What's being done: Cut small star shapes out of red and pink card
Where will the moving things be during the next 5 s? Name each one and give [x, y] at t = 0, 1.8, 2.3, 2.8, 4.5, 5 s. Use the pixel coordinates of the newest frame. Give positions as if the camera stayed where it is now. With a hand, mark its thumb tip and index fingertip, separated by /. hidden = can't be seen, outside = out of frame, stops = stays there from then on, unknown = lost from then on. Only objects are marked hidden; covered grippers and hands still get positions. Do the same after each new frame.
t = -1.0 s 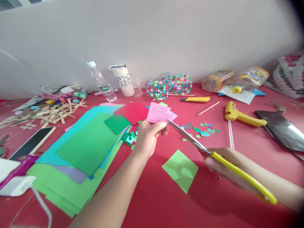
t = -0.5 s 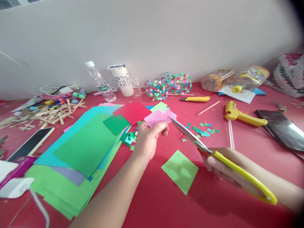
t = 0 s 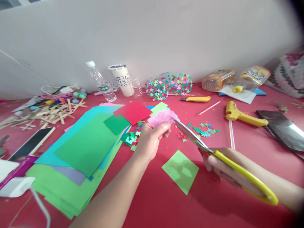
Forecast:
pink card with drawn stars: [162, 118] [162, 112] [167, 107] [171, 108] stops
left hand: [170, 124]/[167, 128] [173, 122]/[171, 122] [169, 120]/[170, 122] [166, 121]/[168, 125] [166, 123]/[167, 128] [166, 121]/[165, 123]

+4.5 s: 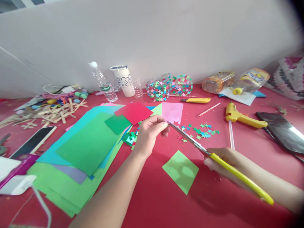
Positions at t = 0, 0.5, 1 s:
right hand: [199, 161]/[220, 171] [210, 166]/[219, 174] [208, 164]/[220, 176]

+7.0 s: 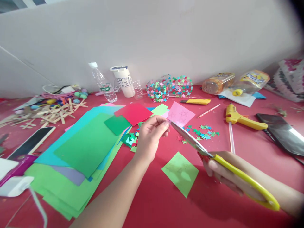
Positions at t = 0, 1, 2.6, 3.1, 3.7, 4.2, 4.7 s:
yellow-handled scissors: hidden [208, 156] hidden [227, 130] [222, 137] [205, 150] [204, 149]
pink card with drawn stars: [181, 115] [181, 114] hidden [201, 133] [198, 146] [179, 128] [163, 118]
small pink card star: hidden hidden [178, 136] [183, 139] stops
left hand: [169, 123]/[168, 126] [171, 125]/[171, 127] [181, 138]/[182, 141] [186, 135]/[183, 141] [195, 147]/[192, 141] [181, 130]/[179, 134] [166, 122]/[162, 120]

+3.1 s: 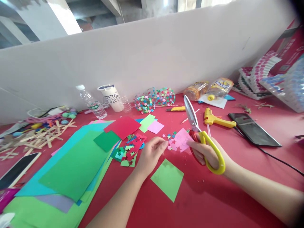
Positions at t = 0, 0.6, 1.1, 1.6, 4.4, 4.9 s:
yellow-handled scissors: [200, 134] [197, 141] [186, 154] [186, 153] hidden hidden
pink card with drawn stars: [182, 139] [179, 152] [161, 138] [148, 130] [148, 132] [148, 132]
left hand: [169, 143]/[167, 149] [175, 153]/[175, 147] [163, 140]/[163, 142] [151, 133]/[148, 132] [151, 137]/[151, 137] [152, 138]/[151, 136]
right hand: [187, 142]/[202, 155] [186, 151]/[197, 161] [181, 160]/[195, 161] [184, 158]/[198, 158] unknown

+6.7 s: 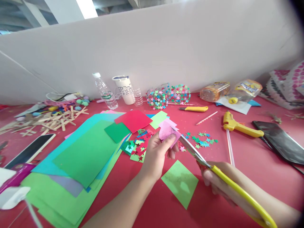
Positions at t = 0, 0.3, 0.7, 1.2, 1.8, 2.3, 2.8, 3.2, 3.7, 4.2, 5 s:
pink card with drawn stars: [169, 131] [169, 131] [169, 129] [169, 124] [166, 125] [164, 126] [165, 124] [164, 123] [165, 123] [167, 124] [168, 124]
left hand: [175, 135]/[175, 142] [174, 135]/[175, 140] [174, 135]/[171, 138] [170, 132]/[170, 137] [171, 132]/[171, 139] [170, 133]/[172, 142] [171, 133]/[168, 134] [169, 130]/[167, 130] [166, 132]/[169, 133] [168, 132]/[170, 135] [169, 132]/[169, 137]
right hand: [202, 169]/[215, 186] [199, 167]/[216, 183] [200, 166]/[215, 180] [201, 162]/[214, 176] [194, 167]/[212, 179] [199, 172]/[215, 184] [194, 170]/[215, 181] [195, 170]/[212, 181] [203, 180]/[215, 188] [203, 178]/[213, 186] [204, 176]/[218, 188]

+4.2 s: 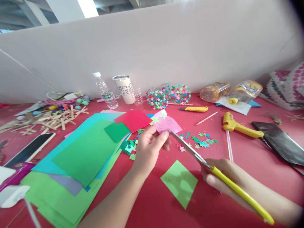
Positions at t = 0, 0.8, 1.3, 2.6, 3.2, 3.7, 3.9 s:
left hand: [168, 132]/[170, 135] [169, 132]/[168, 137] [165, 131]/[165, 138] [166, 134]/[166, 140] [166, 133]/[166, 139] [174, 134]/[174, 140] [175, 135]/[176, 143]
right hand: [202, 178]/[212, 186] [203, 176]/[218, 188] [204, 173]/[221, 187] [205, 176]/[218, 190] [205, 177]/[216, 189] [201, 172]/[216, 188] [201, 173]/[214, 189]

